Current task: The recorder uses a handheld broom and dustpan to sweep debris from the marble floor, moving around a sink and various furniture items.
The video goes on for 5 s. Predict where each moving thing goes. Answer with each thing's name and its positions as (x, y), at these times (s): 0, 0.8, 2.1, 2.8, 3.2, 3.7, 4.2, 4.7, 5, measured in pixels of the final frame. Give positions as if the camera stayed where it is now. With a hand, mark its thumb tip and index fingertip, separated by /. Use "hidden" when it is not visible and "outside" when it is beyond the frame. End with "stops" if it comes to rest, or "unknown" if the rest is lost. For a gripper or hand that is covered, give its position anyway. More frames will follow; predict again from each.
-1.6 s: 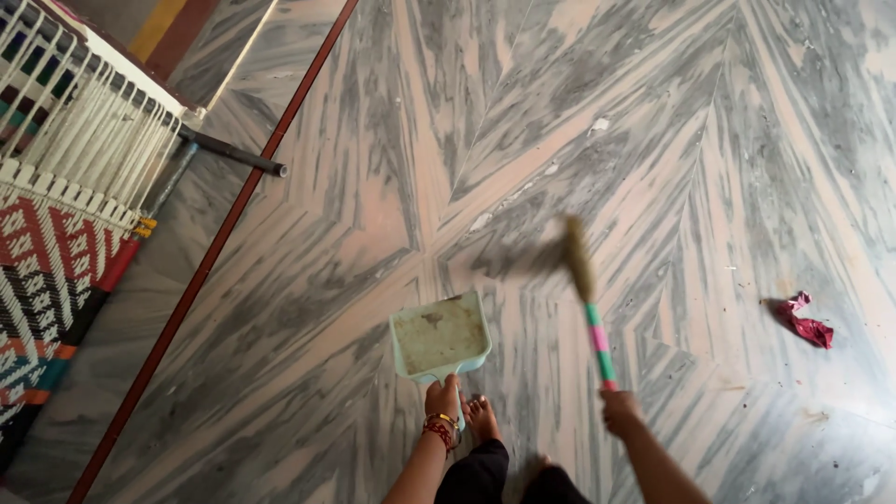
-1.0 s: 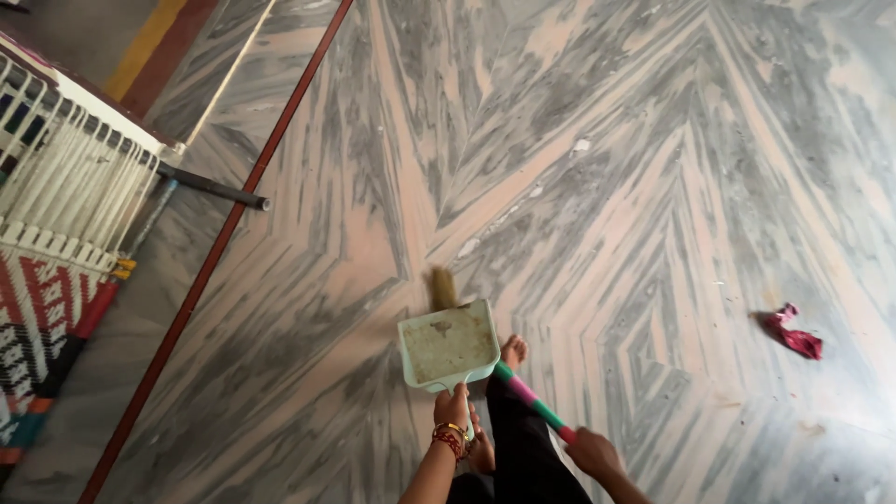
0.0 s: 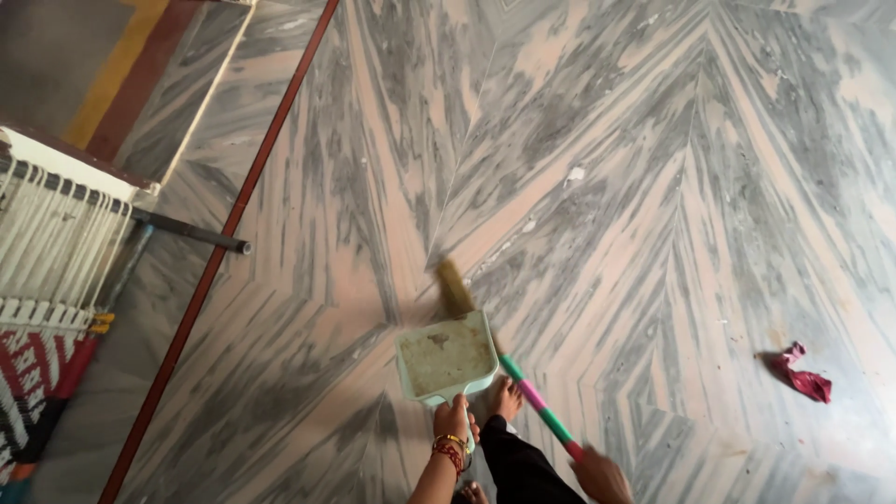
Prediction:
pale green dustpan: (447, 360) (481, 300) (492, 182) (503, 129) (521, 101) (521, 98) (561, 75) (560, 57) (571, 33)
grass broom with green and pink handle: (505, 361) (611, 285) (533, 215) (666, 169) (538, 167) (688, 154) (575, 122) (686, 104) (663, 57)
left hand: (461, 392)/(467, 402) (494, 330)/(495, 341) (498, 209)/(497, 222) (509, 153)/(506, 166) (527, 125)/(525, 138) (526, 121)/(525, 134) (564, 99)/(561, 113) (562, 78)/(557, 92) (570, 52)/(567, 66)
right hand: (570, 460)/(585, 454) (600, 395)/(611, 405) (571, 280)/(583, 282) (634, 235)/(633, 250) (579, 214)/(592, 218) (651, 201)/(646, 212) (597, 166)/(605, 171) (645, 151)/(638, 165) (632, 127)/(634, 144)

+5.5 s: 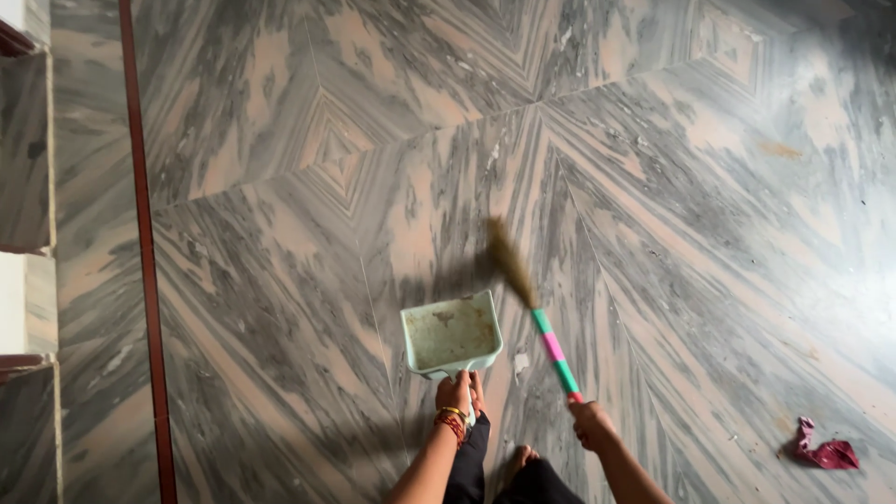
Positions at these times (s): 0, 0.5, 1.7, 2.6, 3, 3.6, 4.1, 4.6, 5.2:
pale green dustpan: (452, 336) (432, 322) (417, 242) (415, 197) (386, 159) (378, 122) (381, 107) (404, 93) (434, 53)
grass broom with green and pink handle: (538, 315) (522, 301) (465, 267) (464, 199) (492, 159) (462, 123) (514, 130) (511, 105) (582, 119)
left hand: (465, 370)/(468, 382) (447, 353)/(451, 364) (431, 268)/(434, 281) (430, 222)/(433, 233) (399, 185)/(403, 198) (391, 140)/(398, 151) (387, 127)/(389, 141) (407, 114)/(410, 128) (436, 73)/(438, 87)
right hand: (563, 406)/(564, 423) (577, 426)/(591, 419) (524, 311)/(534, 306) (501, 257)/(513, 257) (506, 215)/(509, 226) (496, 206)/(508, 205) (523, 188)/(534, 203) (509, 188)/(522, 191) (567, 186)/(571, 183)

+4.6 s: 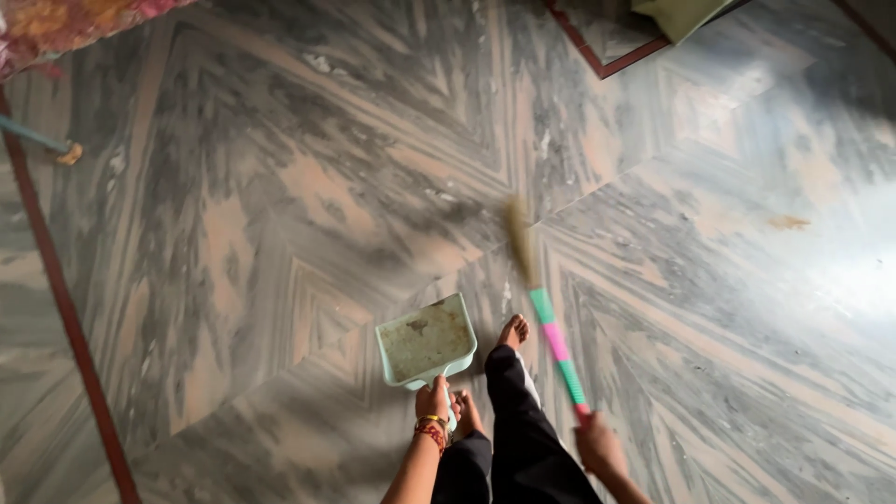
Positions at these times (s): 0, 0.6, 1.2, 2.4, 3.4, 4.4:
pale green dustpan: (427, 343) (450, 286) (492, 241) (538, 170) (557, 107) (627, 57)
grass broom with green and pink handle: (542, 305) (610, 280) (508, 287) (627, 234) (697, 167) (755, 144)
left hand: (440, 376)/(446, 387) (461, 317)/(466, 329) (501, 270)/(502, 282) (539, 194)/(540, 207) (554, 132)/(552, 145) (620, 74)/(614, 87)
right hand: (575, 425)/(589, 422) (619, 369)/(622, 364) (569, 354)/(580, 357) (638, 308)/(629, 311) (661, 217)/(655, 233) (704, 190)/(701, 202)

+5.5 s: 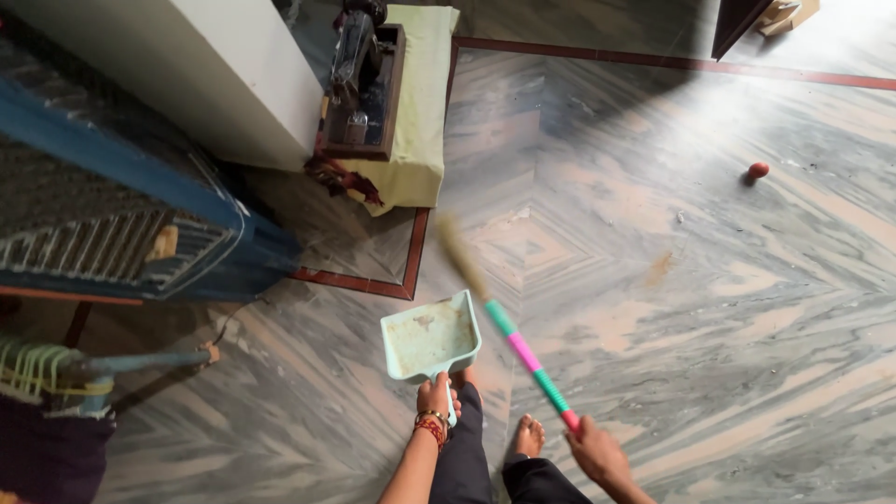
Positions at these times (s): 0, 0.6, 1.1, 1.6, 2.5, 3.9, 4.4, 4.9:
pale green dustpan: (431, 339) (418, 280) (461, 241) (481, 200) (478, 159) (484, 89) (489, 78) (510, 40)
grass broom with green and pink handle: (500, 318) (572, 246) (534, 292) (599, 197) (577, 139) (545, 118) (570, 67) (596, 70)
left hand: (444, 373)/(449, 382) (426, 312)/(427, 324) (463, 271)/(463, 283) (485, 229)/(486, 241) (485, 184)/(488, 196) (482, 109)/(482, 122) (487, 97)/(486, 110) (506, 57)/(505, 68)
right hand: (566, 428)/(583, 428) (562, 313)/(564, 336) (597, 368)/(614, 373) (624, 300)/(637, 308) (588, 231)/(600, 238) (560, 178)/(572, 188) (575, 139)/(587, 147) (583, 120)/(590, 134)

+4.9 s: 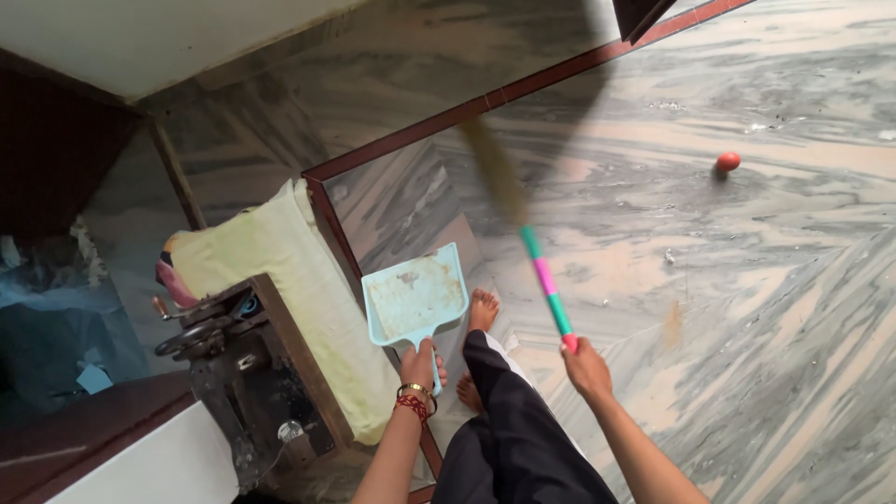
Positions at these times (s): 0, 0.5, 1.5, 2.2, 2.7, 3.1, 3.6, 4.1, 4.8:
pale green dustpan: (416, 300) (417, 271) (335, 204) (249, 192) (196, 172) (166, 190) (155, 211) (177, 198) (260, 150)
grass broom with green and pink handle: (531, 242) (475, 269) (407, 165) (283, 135) (266, 186) (184, 134) (197, 141) (226, 151) (324, 150)
left hand: (429, 339)/(435, 350) (432, 310)/(438, 322) (348, 243)/(358, 255) (266, 226)/(280, 236) (221, 203)/(238, 212) (194, 218)/(215, 222) (185, 237)/(204, 240) (203, 224)/(223, 227) (277, 185)/(295, 192)
right hand: (560, 349)/(572, 348) (542, 334)/(552, 323) (450, 256)/(465, 258) (366, 200)/(377, 195) (280, 206)/(301, 212) (252, 213)/(266, 214) (238, 227)/(253, 229) (292, 218)/(293, 202) (381, 223)/(385, 207)

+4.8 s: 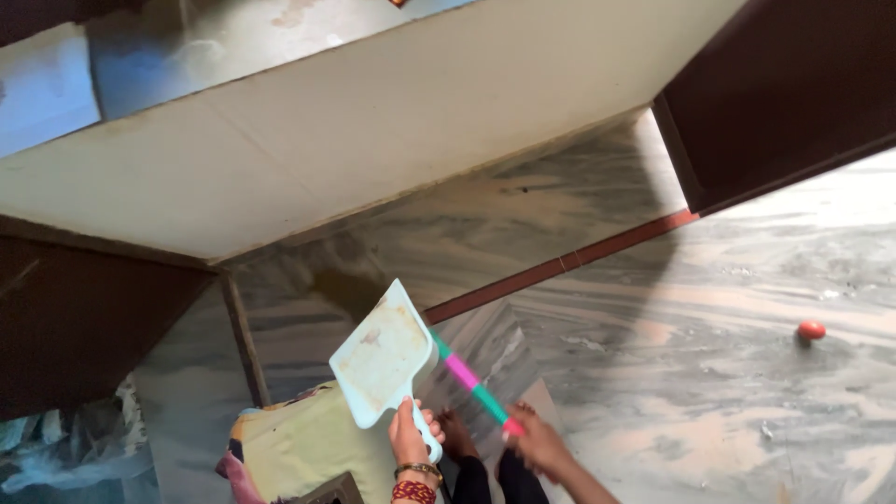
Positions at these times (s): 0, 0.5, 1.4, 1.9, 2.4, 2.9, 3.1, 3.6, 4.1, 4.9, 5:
pale green dustpan: (382, 357) (334, 409) (329, 427) (339, 447) (337, 452) (346, 432) (342, 426) (359, 417) (369, 400) (403, 384) (414, 369)
grass broom with green and pink handle: (438, 346) (435, 330) (428, 297) (266, 335) (277, 355) (295, 367) (348, 312) (397, 345) (515, 294) (588, 295) (597, 262)
left hand: (401, 399)/(416, 404) (368, 433)/(382, 435) (361, 448)/(375, 450) (377, 461)/(391, 464) (376, 475)/(388, 479) (381, 460)/(394, 462) (376, 459)/(388, 465) (391, 449)/(403, 457) (399, 434)/(410, 441) (430, 418)/(439, 425) (439, 406)/(447, 413)

